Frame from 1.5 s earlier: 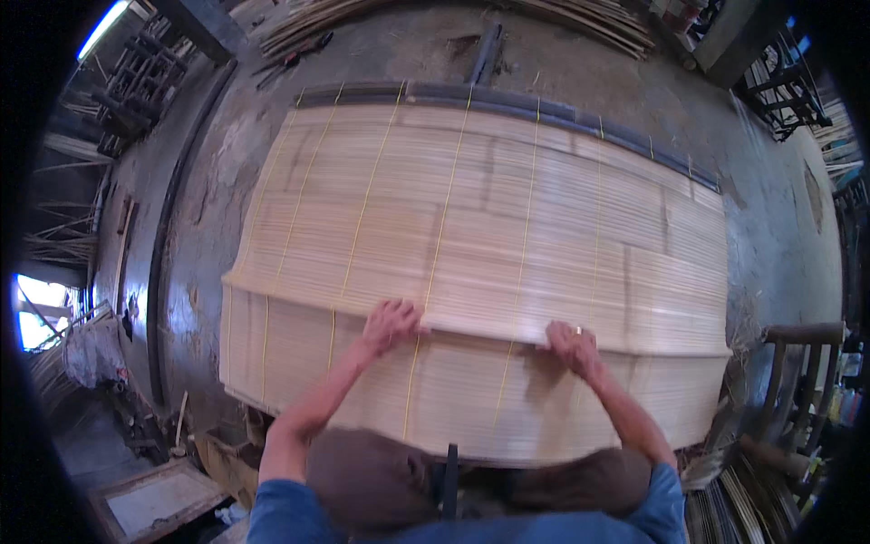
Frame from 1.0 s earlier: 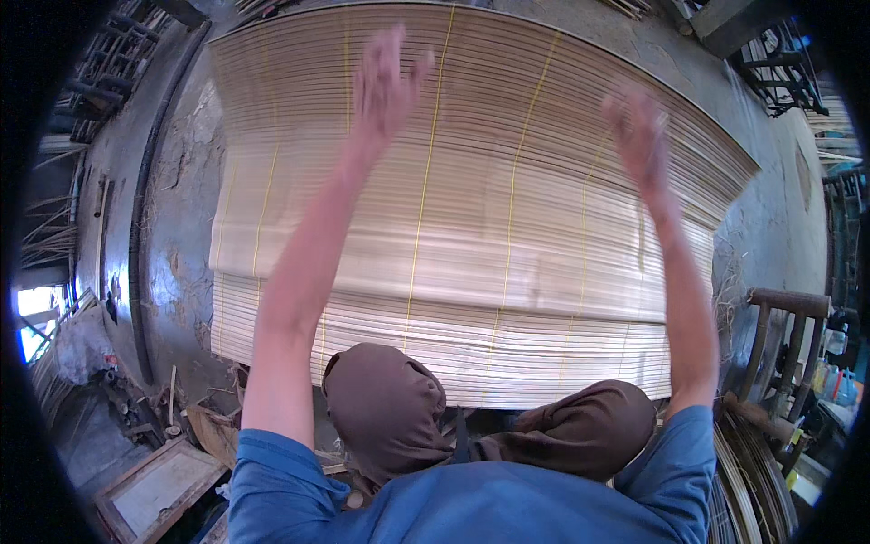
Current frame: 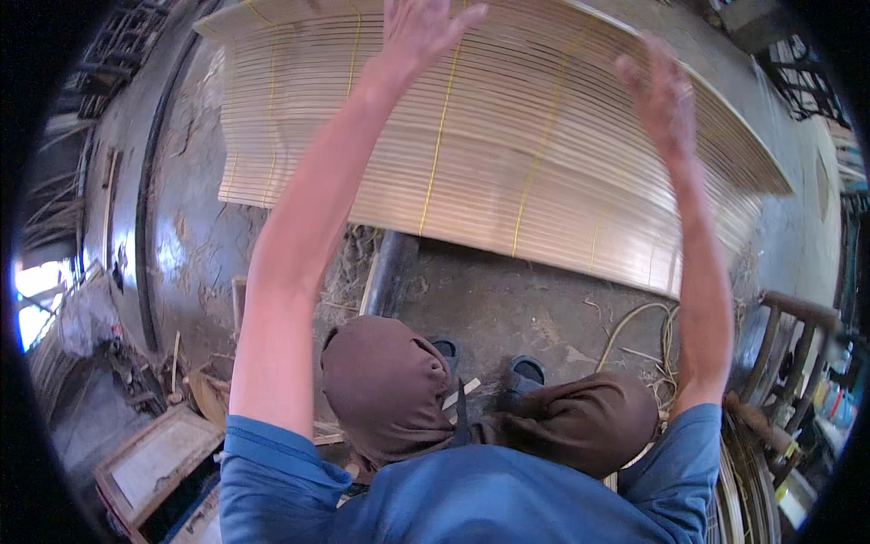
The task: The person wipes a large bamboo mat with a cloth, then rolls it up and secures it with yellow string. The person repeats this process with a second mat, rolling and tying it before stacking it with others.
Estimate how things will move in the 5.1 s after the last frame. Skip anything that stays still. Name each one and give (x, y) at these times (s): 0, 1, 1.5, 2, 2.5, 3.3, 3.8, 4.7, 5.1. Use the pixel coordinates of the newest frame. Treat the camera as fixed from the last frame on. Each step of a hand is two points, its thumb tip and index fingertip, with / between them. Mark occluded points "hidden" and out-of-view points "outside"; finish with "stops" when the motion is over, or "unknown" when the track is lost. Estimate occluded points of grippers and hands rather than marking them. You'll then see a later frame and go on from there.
large bamboo slat mat with yellow string: (489, 143) (533, 128) (523, 116) (580, 164) (595, 130) (488, 169) (455, 160) (566, 175) (566, 168)
left hand: (478, 15)/outside (459, 283)/(461, 274) (506, 320)/(512, 307) (454, 279)/(465, 231) (455, 183)/(458, 177) (465, 308)/(466, 293) (470, 300)/(484, 279) (442, 273)/(454, 239) (439, 241)/(467, 209)
right hand: (625, 76)/(644, 49) (568, 208)/(572, 210) (554, 216)/(563, 203) (520, 276)/(525, 276) (608, 326)/(609, 325) (550, 316)/(560, 308) (558, 308)/(573, 294) (541, 287)/(558, 269) (554, 253)/(571, 237)

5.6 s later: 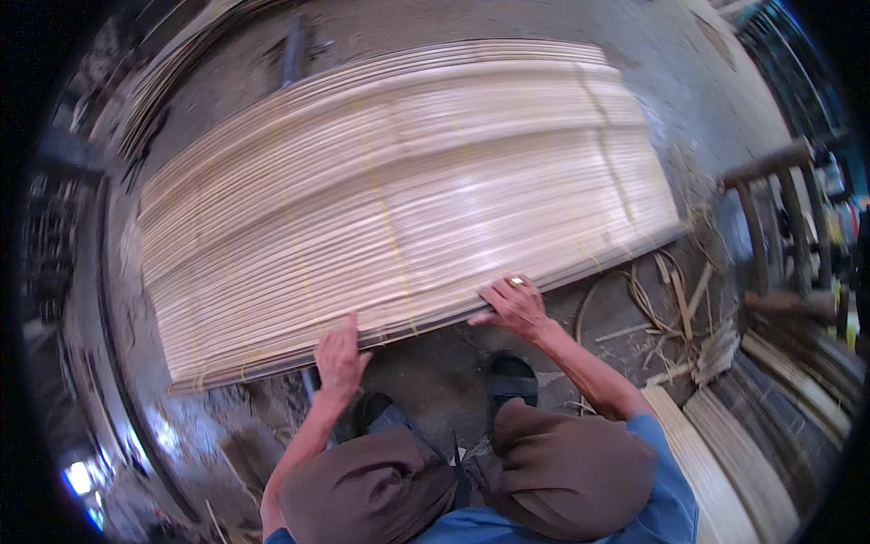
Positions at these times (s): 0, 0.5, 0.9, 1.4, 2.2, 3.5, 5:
large bamboo slat mat with yellow string: (408, 204) (373, 212) (417, 224) (419, 210) (422, 199) (450, 173) (464, 182)
left hand: (371, 356)/(354, 312) (377, 353)/(365, 312) (376, 376)/(361, 347) (365, 322)/(353, 313) (349, 280)/(345, 285) (318, 323)/(322, 280) (312, 340)/(317, 306)
right hand: (472, 319)/(484, 290) (479, 318)/(474, 286) (482, 347)/(476, 318) (481, 312)/(470, 285) (467, 304)/(463, 267) (661, 306)/(665, 299) (710, 330)/(712, 332)

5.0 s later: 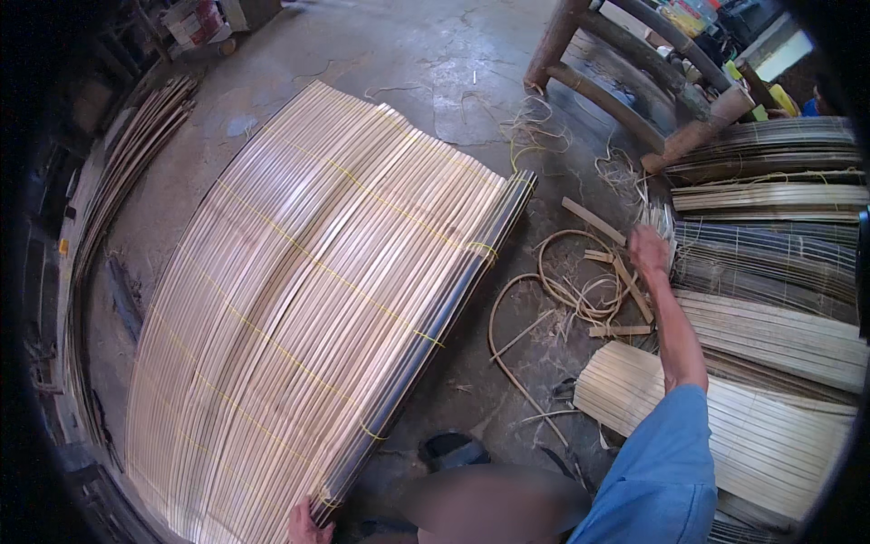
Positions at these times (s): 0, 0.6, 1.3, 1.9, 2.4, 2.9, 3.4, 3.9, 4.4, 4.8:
large bamboo slat mat with yellow string: (313, 313) (311, 338) (258, 449) (272, 424) (267, 430) (274, 387) (232, 391) (221, 407) (226, 421) (218, 409)
left hand: (324, 522)/(305, 498) (353, 523)/(327, 502) (395, 492)/(361, 480) (395, 508)/(365, 493) (347, 485)/(338, 482) (339, 489)/(323, 482) (312, 480)/(299, 472) (289, 463)/(277, 457) (289, 473)/(290, 473) (251, 436)/(258, 441)
right hand: (634, 235)/(638, 233) (389, 341)/(383, 313) (438, 429)/(402, 421) (432, 443)/(393, 435) (409, 441)/(365, 422) (394, 423)/(361, 421) (376, 425)/(338, 400) (362, 396)/(313, 392) (351, 414)/(317, 388) (351, 381)/(290, 375)

